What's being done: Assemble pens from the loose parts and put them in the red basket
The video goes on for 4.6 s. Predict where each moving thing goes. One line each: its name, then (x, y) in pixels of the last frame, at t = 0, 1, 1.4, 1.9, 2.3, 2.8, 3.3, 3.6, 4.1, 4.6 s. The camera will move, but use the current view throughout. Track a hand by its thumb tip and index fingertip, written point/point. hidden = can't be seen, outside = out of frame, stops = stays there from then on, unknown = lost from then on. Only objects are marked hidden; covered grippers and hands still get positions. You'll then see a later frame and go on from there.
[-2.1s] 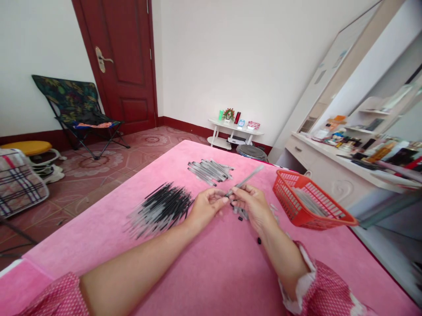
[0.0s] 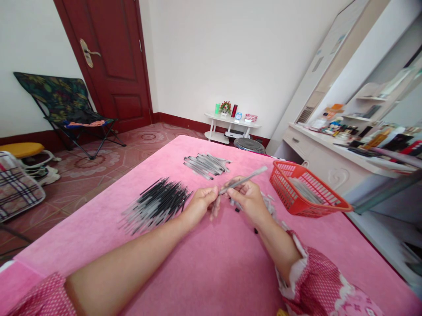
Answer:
translucent gray pen barrel: (245, 179) (254, 173) (262, 170) (253, 170) (249, 172) (227, 200) (233, 209) (227, 204) (223, 193) (229, 190)
left hand: (218, 186)/(219, 208) (234, 206)/(234, 190) (224, 196)/(220, 206) (190, 188)/(176, 188) (183, 211)/(181, 201) (204, 186)/(209, 178) (221, 194)/(225, 192) (221, 194)/(219, 198) (220, 184)/(213, 195) (224, 181)/(208, 193)
right hand: (226, 190)/(228, 187) (243, 178)/(244, 177) (247, 175)/(248, 176) (239, 182)/(240, 183) (236, 185)/(237, 185) (228, 216)/(224, 212) (225, 206)/(225, 212) (228, 208)/(234, 218) (227, 199)/(228, 206) (233, 194)/(230, 197)

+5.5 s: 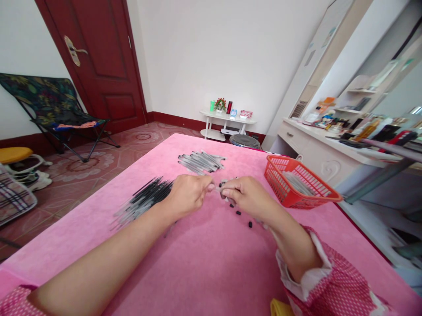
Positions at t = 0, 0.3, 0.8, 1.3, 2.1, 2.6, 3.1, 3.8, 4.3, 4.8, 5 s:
translucent gray pen barrel: (222, 190) (271, 156) hidden hidden hidden hidden hidden hidden hidden hidden hidden
translucent gray pen barrel: hidden hidden hidden hidden hidden hidden hidden (204, 168) (200, 169) (227, 176) (228, 177)
left hand: (212, 186)/(209, 191) (201, 172)/(198, 182) (217, 185)/(217, 189) (217, 198)/(209, 213) (215, 209)/(213, 206) (212, 210)/(212, 210) (217, 209)/(214, 207) (215, 208)/(213, 207) (208, 180)/(209, 189) (216, 191)/(216, 188) (209, 186)/(211, 192)
right hand: (223, 193)/(225, 202) (265, 161)/(266, 157) (263, 166)/(261, 163) (244, 187)/(245, 187) (199, 171)/(193, 169) (192, 173)/(187, 172) (227, 173)/(226, 175) (203, 174)/(202, 175) (207, 191)/(208, 190) (221, 177)/(219, 180) (223, 175)/(221, 177)

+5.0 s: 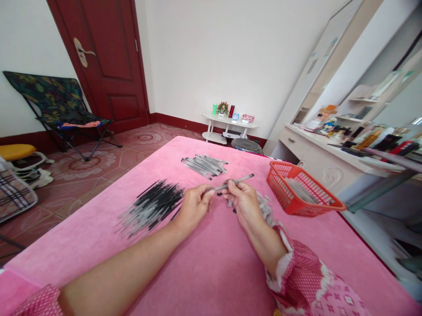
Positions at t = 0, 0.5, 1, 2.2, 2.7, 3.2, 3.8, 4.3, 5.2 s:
translucent gray pen barrel: (233, 183) (261, 168) (253, 174) (226, 196) (226, 196) (224, 196) (224, 195) (220, 188) (236, 184)
black ink refill: (175, 214) (175, 214) (175, 214) (216, 191) hidden hidden hidden hidden hidden
left hand: (214, 192)/(215, 197) (224, 205)/(210, 220) (239, 214)/(240, 195) (211, 190)/(216, 188) (212, 191)/(211, 195) (211, 191)/(210, 197) (213, 190)/(204, 204) (213, 185)/(207, 198) (219, 192)/(215, 199)
right hand: (228, 181)/(226, 183) (261, 166)/(260, 169) (250, 170)/(247, 173) (231, 201)/(234, 208) (232, 201)/(231, 202) (232, 201)/(230, 202) (231, 200)/(230, 199) (232, 188)/(231, 181) (227, 183)/(229, 189)

